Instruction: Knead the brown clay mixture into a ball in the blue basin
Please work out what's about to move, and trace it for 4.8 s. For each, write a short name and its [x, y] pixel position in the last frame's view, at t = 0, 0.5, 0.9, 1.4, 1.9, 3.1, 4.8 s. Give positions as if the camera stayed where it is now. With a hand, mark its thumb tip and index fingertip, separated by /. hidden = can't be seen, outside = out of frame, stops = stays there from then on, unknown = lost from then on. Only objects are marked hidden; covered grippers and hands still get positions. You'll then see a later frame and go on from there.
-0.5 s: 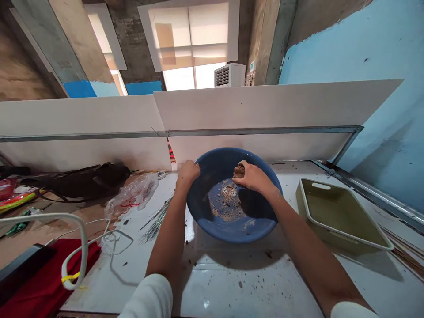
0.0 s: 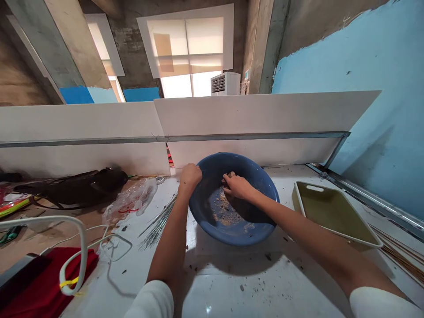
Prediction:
brown clay lump: [228, 182] [229, 202] [227, 173] [211, 210] [250, 199] [221, 210] [229, 166]
blue plastic basin: hidden [238, 205] [237, 202] [238, 201] [236, 201] [235, 198] [223, 196]
right hand: [225, 187]/[225, 178] [229, 210]/[222, 197] [225, 180]/[222, 167] [214, 221]/[206, 207] [246, 204]/[246, 188] [217, 219]/[217, 204] [229, 152]/[226, 158]

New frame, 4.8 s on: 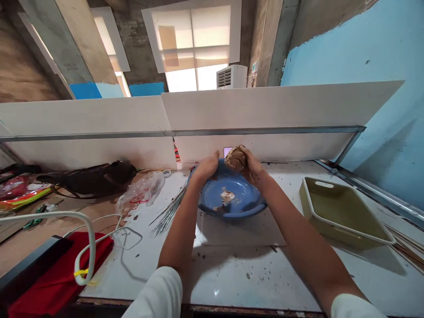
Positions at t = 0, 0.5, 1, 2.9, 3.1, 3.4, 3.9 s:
brown clay lump: [236, 160] [231, 161] [228, 168] [224, 170] stops
left hand: [217, 152]/[221, 165] [222, 150]/[238, 156] [234, 162]/[232, 162] [229, 170]/[227, 170] unknown

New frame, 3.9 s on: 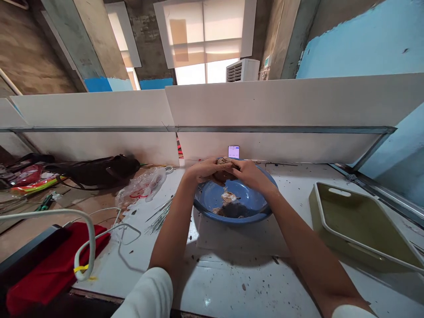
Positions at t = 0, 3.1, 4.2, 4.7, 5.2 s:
brown clay lump: [224, 170] [230, 167] [237, 167] [234, 161] [237, 158]
left hand: [238, 165]/[232, 172] [230, 158]/[233, 160] [231, 151]/[243, 159] [226, 148]/[238, 147] [239, 144]/[228, 147]

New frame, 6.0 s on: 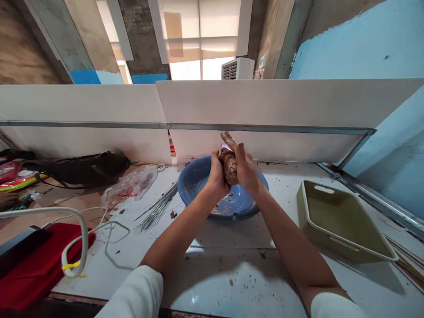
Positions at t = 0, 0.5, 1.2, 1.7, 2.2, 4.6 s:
brown clay lump: [230, 167] [223, 162] [220, 163] [234, 162] [226, 171] [229, 166]
left hand: [221, 150]/[235, 150] [207, 143]/[222, 142] [210, 145]/[222, 148] [222, 142]/[221, 141] [214, 147]/[229, 154] [216, 144]/[219, 146]
right hand: [240, 140]/[219, 136] [235, 146]/[213, 144] [216, 159]/[216, 145] [253, 143]/[231, 133] [228, 153]/[227, 168] [235, 144]/[234, 132]

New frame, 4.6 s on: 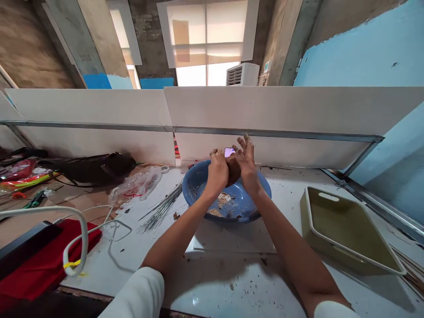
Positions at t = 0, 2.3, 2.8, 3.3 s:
brown clay lump: [232, 170] [243, 174] [230, 166] [232, 169]
right hand: [239, 149]/[238, 137] [236, 163]/[237, 174] [239, 150]/[232, 140] [240, 145]/[228, 160]

